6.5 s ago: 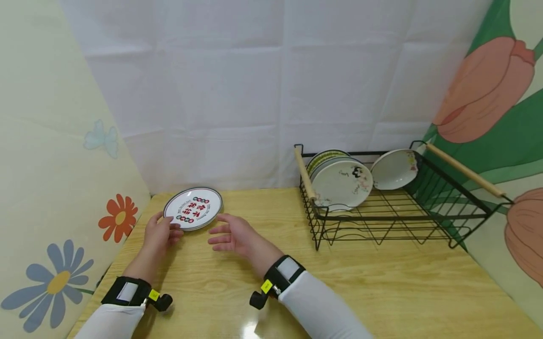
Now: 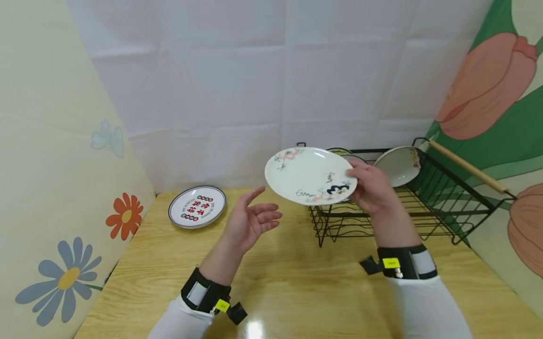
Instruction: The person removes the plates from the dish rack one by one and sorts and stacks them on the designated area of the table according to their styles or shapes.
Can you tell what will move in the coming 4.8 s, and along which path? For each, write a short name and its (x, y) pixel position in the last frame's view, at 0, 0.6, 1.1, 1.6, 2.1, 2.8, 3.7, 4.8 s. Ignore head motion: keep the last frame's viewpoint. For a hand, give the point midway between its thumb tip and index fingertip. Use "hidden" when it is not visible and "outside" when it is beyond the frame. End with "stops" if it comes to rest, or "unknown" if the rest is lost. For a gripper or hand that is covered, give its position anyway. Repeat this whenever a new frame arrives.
white floral plate: (311, 175) (285, 188) (284, 191) (285, 192) (273, 182) (220, 174) (196, 203) (196, 204)
left hand: (271, 190) (260, 191) (261, 194) (261, 196) (254, 188) (211, 184) (188, 212) (186, 215)
right hand: (352, 164) (331, 177) (330, 177) (330, 175) (327, 174) (277, 185) (250, 212) (242, 221)

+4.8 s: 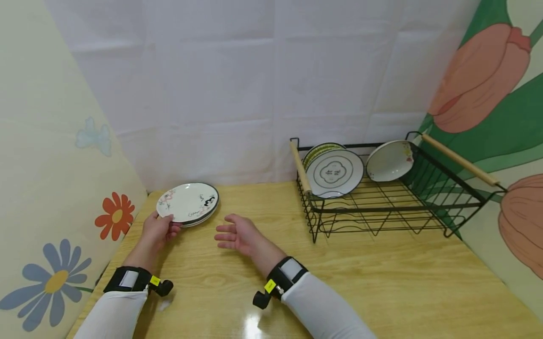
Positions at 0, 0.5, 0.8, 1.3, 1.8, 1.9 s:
left hand: (179, 213) (176, 213) (175, 214) (171, 212) (205, 196) unknown
right hand: (236, 219) (232, 221) (233, 221) (235, 208) (258, 163) unknown

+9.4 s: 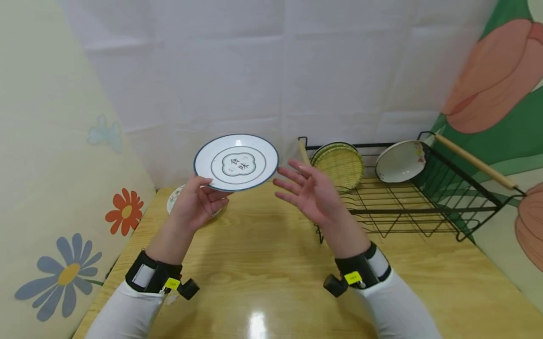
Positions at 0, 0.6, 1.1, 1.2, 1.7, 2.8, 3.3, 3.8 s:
blue-rimmed white plate with black characters: (237, 163) (196, 183) (194, 199) stops
left hand: (222, 168) (187, 192) (188, 207) (188, 208) (190, 208) (182, 209) (176, 207) (206, 191)
right hand: (305, 162) (256, 181) (242, 203) (241, 205) (239, 209) (237, 214) (243, 204) (269, 150)

